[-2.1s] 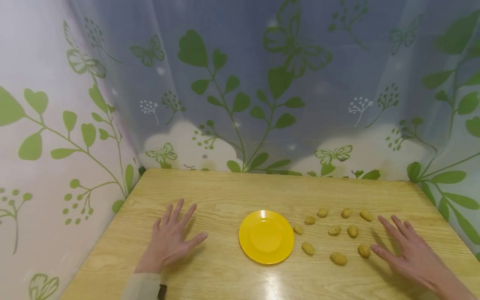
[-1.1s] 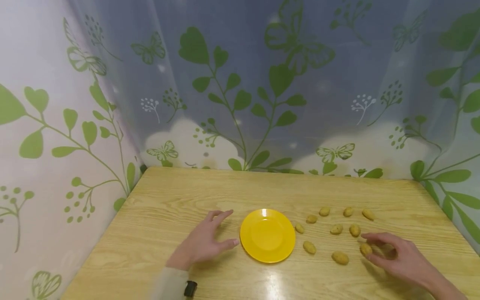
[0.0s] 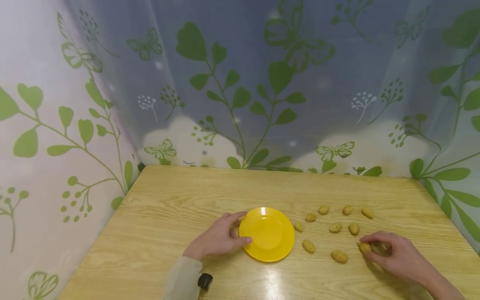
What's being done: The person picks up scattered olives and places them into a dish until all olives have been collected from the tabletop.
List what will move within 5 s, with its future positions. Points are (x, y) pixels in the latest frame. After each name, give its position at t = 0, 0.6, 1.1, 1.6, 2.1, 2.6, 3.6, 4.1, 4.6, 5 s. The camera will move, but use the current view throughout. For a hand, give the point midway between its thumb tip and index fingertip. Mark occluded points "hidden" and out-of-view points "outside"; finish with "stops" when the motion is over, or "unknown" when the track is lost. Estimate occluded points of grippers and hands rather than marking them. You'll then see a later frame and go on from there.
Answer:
yellow-green olive: (365, 247) (349, 241) (331, 237) (317, 236) (300, 237) (286, 237) (272, 245) stops
right hand: (355, 243) (341, 237) (326, 234) (312, 233) (297, 233) (283, 235) (270, 241) (269, 241) (270, 239) (273, 237)

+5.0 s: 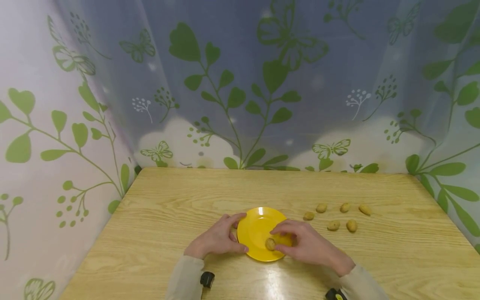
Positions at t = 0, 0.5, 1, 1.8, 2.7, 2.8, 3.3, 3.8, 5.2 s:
yellow-green olive: (338, 253) (338, 253) (338, 253) (338, 253) (338, 253) (338, 253) (337, 254) (337, 253) (330, 242)
right hand: (271, 237) (279, 233) (292, 230) (318, 233) (331, 244) (331, 244) (331, 248) (331, 248) (324, 237)

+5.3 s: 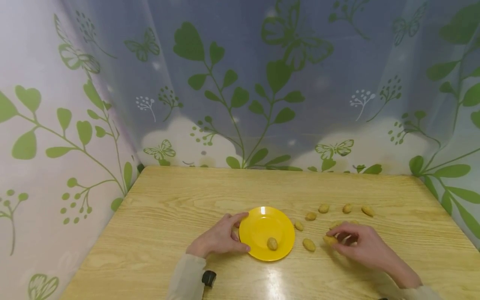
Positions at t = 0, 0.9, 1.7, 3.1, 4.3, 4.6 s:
yellow-green olive: (331, 240) (308, 236) (290, 238) (279, 240) stops
right hand: (325, 236) (303, 233) (286, 236) (276, 238) (288, 233) (292, 232)

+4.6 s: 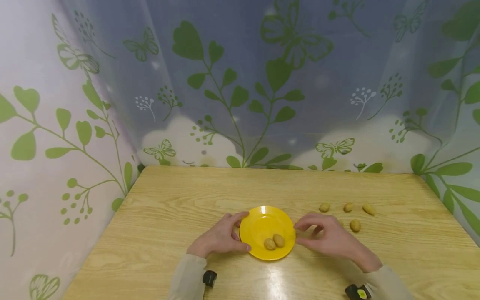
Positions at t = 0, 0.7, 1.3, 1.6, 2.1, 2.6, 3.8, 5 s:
yellow-green olive: (309, 244) (309, 244) (309, 244) (309, 244) (309, 244) (309, 244) (311, 239) (294, 230)
right hand: (293, 231) (302, 234) (306, 240) (305, 240) (304, 241) (305, 241) (307, 236) (290, 228)

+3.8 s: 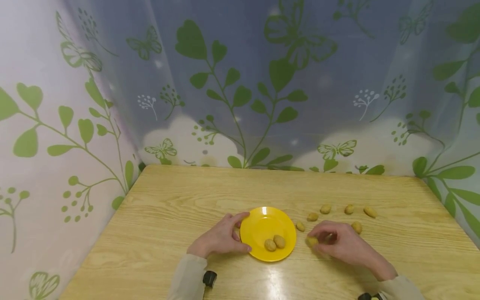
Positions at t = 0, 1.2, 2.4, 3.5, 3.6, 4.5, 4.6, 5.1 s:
yellow-green olive: (312, 241) (295, 231) (278, 229) (263, 235) (262, 235) (261, 244) stops
right hand: (308, 238) (291, 229) (274, 226) (260, 231) (260, 232) (258, 241) (259, 240) (262, 233)

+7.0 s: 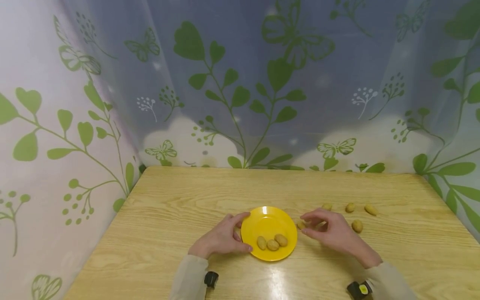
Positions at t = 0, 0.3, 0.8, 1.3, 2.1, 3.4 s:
small yellow-green olive: (301, 225) (301, 225) (301, 225) (302, 226) (303, 228) (287, 224)
right hand: (299, 221) (299, 221) (298, 222) (299, 223) (300, 225) (284, 222)

